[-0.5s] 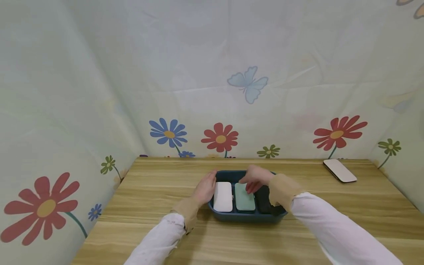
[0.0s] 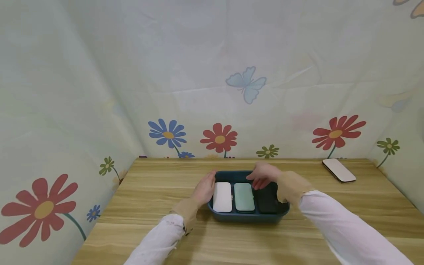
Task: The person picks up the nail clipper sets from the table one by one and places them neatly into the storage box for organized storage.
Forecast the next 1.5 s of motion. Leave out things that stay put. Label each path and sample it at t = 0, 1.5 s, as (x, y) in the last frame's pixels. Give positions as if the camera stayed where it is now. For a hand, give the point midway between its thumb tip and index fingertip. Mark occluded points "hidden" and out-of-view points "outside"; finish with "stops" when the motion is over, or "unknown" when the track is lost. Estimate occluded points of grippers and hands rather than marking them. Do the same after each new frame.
right hand: (251, 177) (283, 169)

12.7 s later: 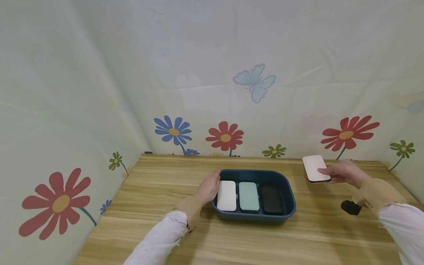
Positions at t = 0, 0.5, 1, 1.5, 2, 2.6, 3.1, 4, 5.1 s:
pale pink nail clipper case: (317, 169) (309, 168) (302, 167) (295, 170) (288, 170) (280, 173) (272, 177) (260, 182) (251, 188)
right hand: (320, 171) (313, 168) (307, 167) (299, 170) (293, 170) (285, 172) (277, 176) (265, 181) (255, 187)

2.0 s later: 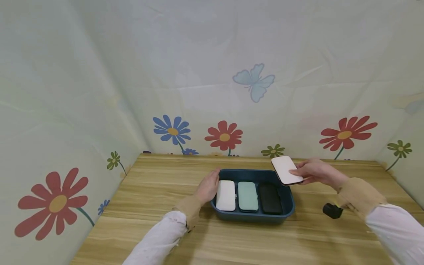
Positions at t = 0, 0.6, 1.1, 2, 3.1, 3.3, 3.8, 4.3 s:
pale pink nail clipper case: (287, 170) (279, 172) (271, 176) (259, 182) (250, 187) (249, 188) stops
right hand: (292, 170) (284, 171) (276, 175) (264, 181) (254, 187) (253, 188) (253, 190) (252, 192)

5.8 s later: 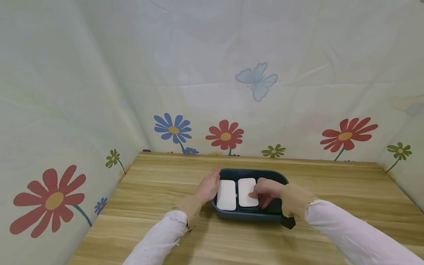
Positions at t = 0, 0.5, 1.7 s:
right hand: (253, 195) (254, 196) (264, 186)

